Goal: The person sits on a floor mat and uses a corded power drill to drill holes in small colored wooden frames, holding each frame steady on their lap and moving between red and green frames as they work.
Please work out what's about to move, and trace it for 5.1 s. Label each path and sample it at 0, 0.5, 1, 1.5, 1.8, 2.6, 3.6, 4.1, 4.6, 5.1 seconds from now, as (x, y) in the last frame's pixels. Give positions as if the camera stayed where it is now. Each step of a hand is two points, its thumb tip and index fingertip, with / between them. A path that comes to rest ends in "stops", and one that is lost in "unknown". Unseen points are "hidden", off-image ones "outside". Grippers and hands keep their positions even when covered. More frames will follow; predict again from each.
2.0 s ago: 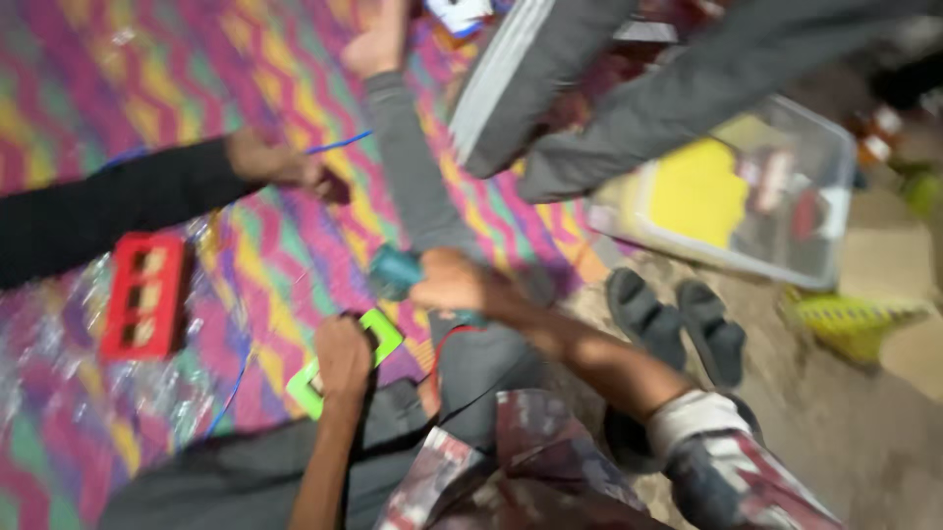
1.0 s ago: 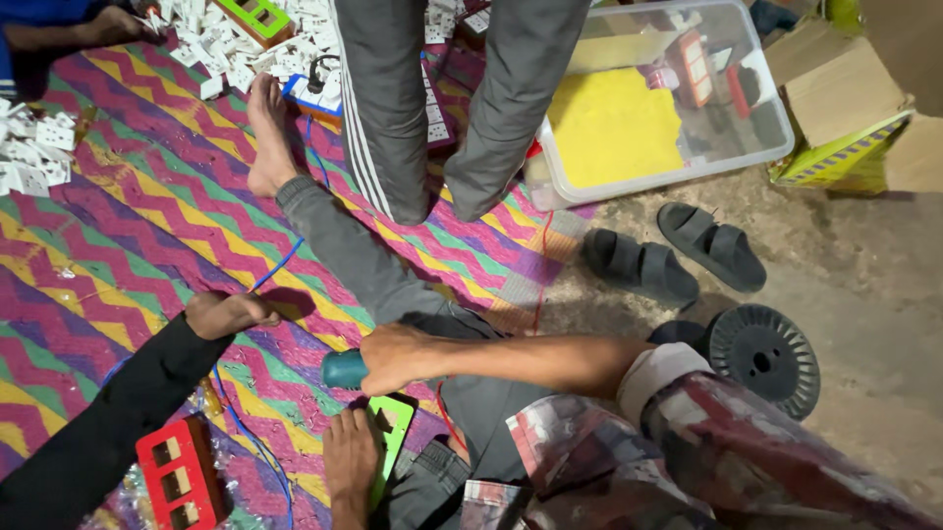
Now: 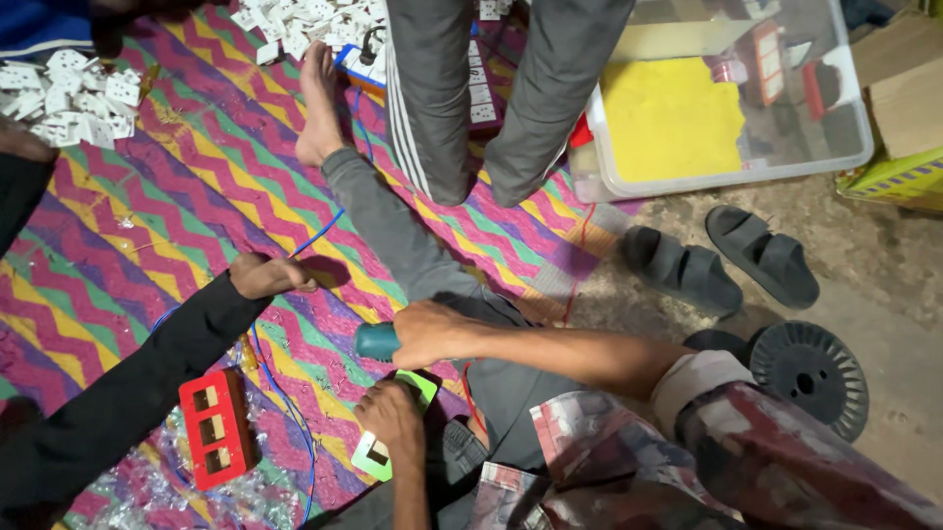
teal corded power drill: (392, 342) (395, 335) (388, 341) (385, 344) (382, 346) (383, 350) (380, 352) (374, 359) (376, 358) (394, 347)
left hand: (391, 387)/(385, 392) (393, 381)/(382, 389) (390, 385)/(387, 390) (391, 382)/(381, 391) (383, 382)/(378, 398) (416, 424)/(404, 416) (414, 421)/(410, 415) (335, 416)/(327, 425) (406, 440)/(379, 396) (392, 405)/(332, 433)
right hand: (413, 357)/(424, 348) (416, 350)/(427, 342) (406, 355)/(418, 344) (402, 359)/(415, 349) (399, 362)/(412, 352) (402, 365)/(412, 355) (395, 369)/(410, 357) (390, 375)/(405, 361) (394, 374)/(408, 368) (410, 366)/(418, 354)

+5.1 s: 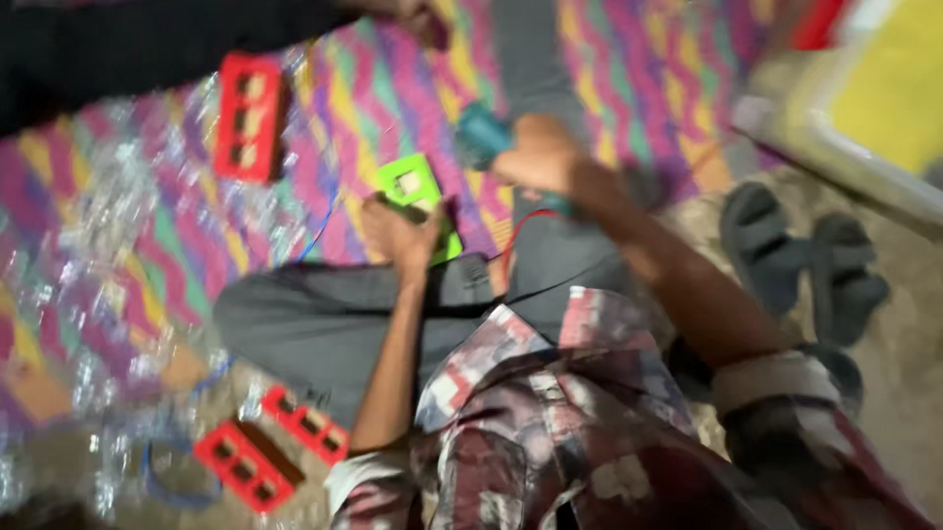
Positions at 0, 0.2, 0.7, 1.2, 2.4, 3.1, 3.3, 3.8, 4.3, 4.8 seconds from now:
teal corded power drill: (498, 149) (500, 137) (514, 152) (512, 162) (492, 145) (518, 130) (518, 132) (515, 134) (513, 158) (531, 180)
left hand: (443, 203)/(377, 194) (459, 215)/(389, 203) (419, 239)/(413, 187) (429, 239)/(409, 187) (443, 220)/(398, 156) (309, 246)/(332, 143) (318, 238)/(341, 141) (321, 233)/(345, 140) (271, 119)/outside (534, 108)/outside
right hand: (504, 177)/(514, 171) (509, 162)/(528, 168) (529, 187)/(529, 183) (521, 200)/(527, 198) outside (529, 165)/(526, 166) (530, 169)/(526, 163) (529, 170)/(525, 161) (539, 193)/(530, 193) (518, 215)/(520, 208)

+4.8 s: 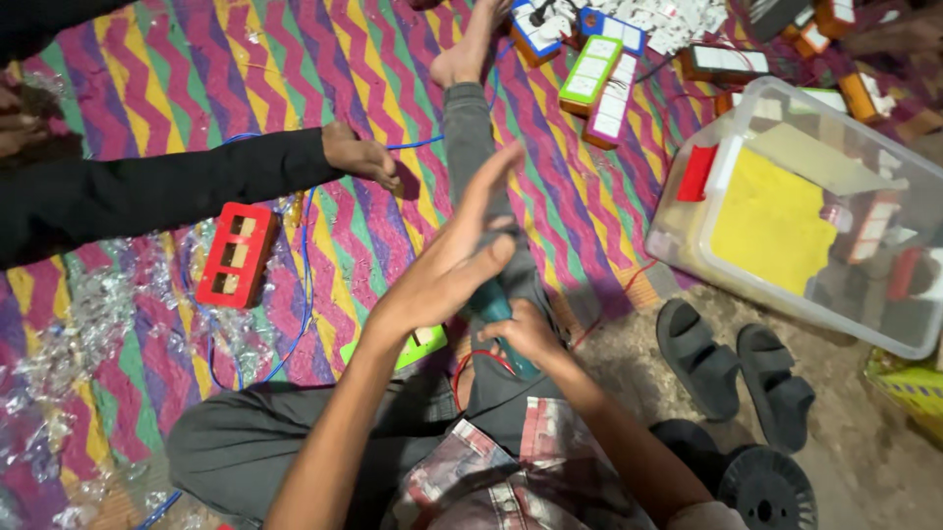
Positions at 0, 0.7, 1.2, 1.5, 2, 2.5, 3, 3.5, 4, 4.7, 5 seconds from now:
teal corded power drill: (494, 306) (480, 295) (478, 275) (479, 272) (476, 278) (475, 282) (476, 276) stops
left hand: (492, 261)/(496, 163) (376, 336)/(346, 328) (379, 341)/(343, 320) (372, 346)/(351, 321) (357, 345)/(342, 332) (356, 346)/(350, 333) (343, 338)/(344, 331) (342, 341)/(340, 334) (351, 311)/(332, 310) (293, 296)/(312, 287) (205, 332)/(258, 282)
right hand: (484, 336)/(486, 331) (482, 329)/(489, 332) (488, 302)/(488, 307) (490, 300)/(488, 304) (485, 303)/(484, 306) (484, 309)/(483, 315) (486, 305)/(485, 309) (484, 304)/(484, 308) (484, 302)/(483, 307) (486, 301)/(486, 303) (486, 299)/(485, 295)

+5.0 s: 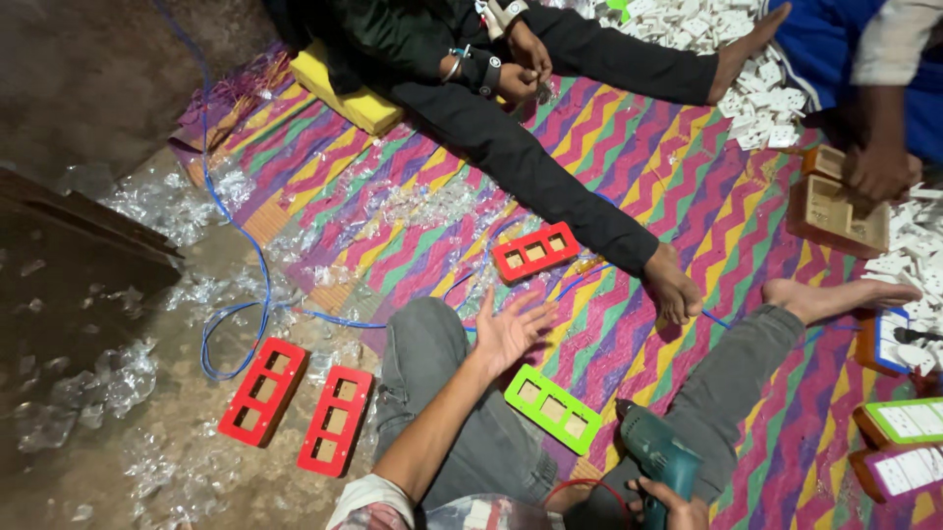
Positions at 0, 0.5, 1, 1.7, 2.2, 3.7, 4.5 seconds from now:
green three-slot wooden frame: (553, 409) (553, 409) (553, 409) (554, 411) (554, 414) (553, 431) (553, 430)
left hand: (489, 286)/(540, 293) (480, 284)/(541, 290) (497, 289)/(546, 304) (545, 387)/(539, 374) (535, 383)/(541, 376) (546, 403)/(548, 400) (541, 397)/(546, 390)

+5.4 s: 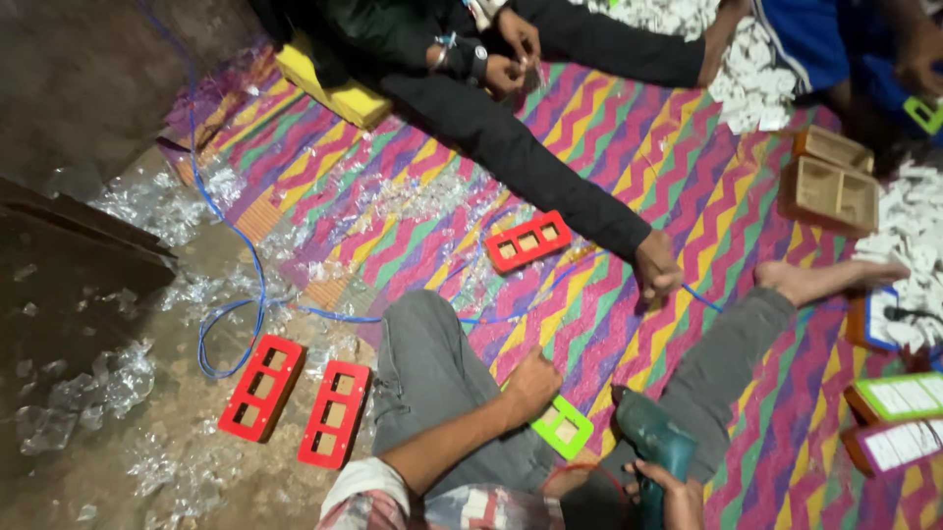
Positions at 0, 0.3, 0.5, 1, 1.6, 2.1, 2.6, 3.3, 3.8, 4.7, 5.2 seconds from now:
teal corded power drill: (654, 437) (655, 437) (657, 437) (653, 435) (654, 433) (654, 435) (656, 441) outside (659, 445) (653, 438) (651, 455)
left hand: (547, 387)/(542, 389) (546, 387)/(541, 386) (546, 387)/(540, 386) (542, 384)/(541, 379) (537, 382)/(539, 375) (525, 380)/(526, 372) (533, 389)/(535, 382) (547, 321)/(547, 309) (522, 364)/(522, 341) (523, 368)/(522, 356) (522, 380)/(518, 361)
right hand: (645, 463)/(640, 458) (644, 462)/(638, 461) (645, 462)/(642, 457) (643, 463)/(640, 457) (642, 464)/(639, 457) (643, 463)/(640, 455) (642, 466)/(637, 464) (934, 230)/outside (876, 271)/(889, 309) (640, 460)/(634, 454) (638, 474)/(629, 470)

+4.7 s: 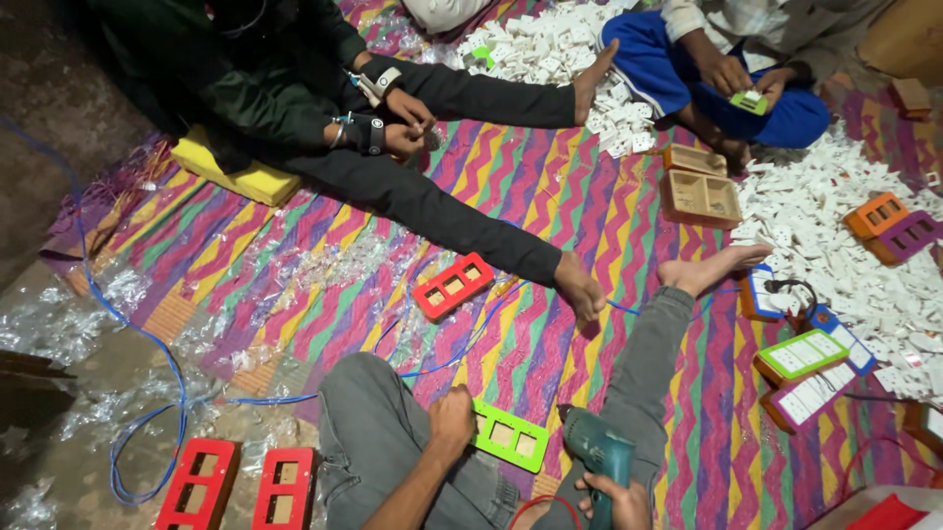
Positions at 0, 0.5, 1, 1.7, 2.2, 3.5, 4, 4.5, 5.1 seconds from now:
teal corded power drill: (600, 449) (598, 466) (583, 479) (597, 450) (591, 441) (586, 448) (586, 462) (587, 485) (576, 497)
green three-slot wooden frame: (501, 433) (495, 443) (493, 449) (497, 434) (500, 440) (492, 451) (495, 459) stops
left hand: (468, 410)/(465, 399) (468, 423)/(460, 404) (467, 445)/(451, 422) (458, 400)/(459, 386) (462, 413)/(465, 403) (463, 421)/(464, 407) (461, 420)/(463, 410) (458, 430)/(457, 414) (456, 422)/(460, 414)
right hand: (592, 474)/(588, 470) (589, 488)/(582, 486) (572, 508)/(569, 508) (588, 481)/(585, 476) (570, 453)/(564, 452) (578, 473)/(575, 473) (585, 494)/(580, 485) (596, 524)/(585, 513) outside/(576, 525)

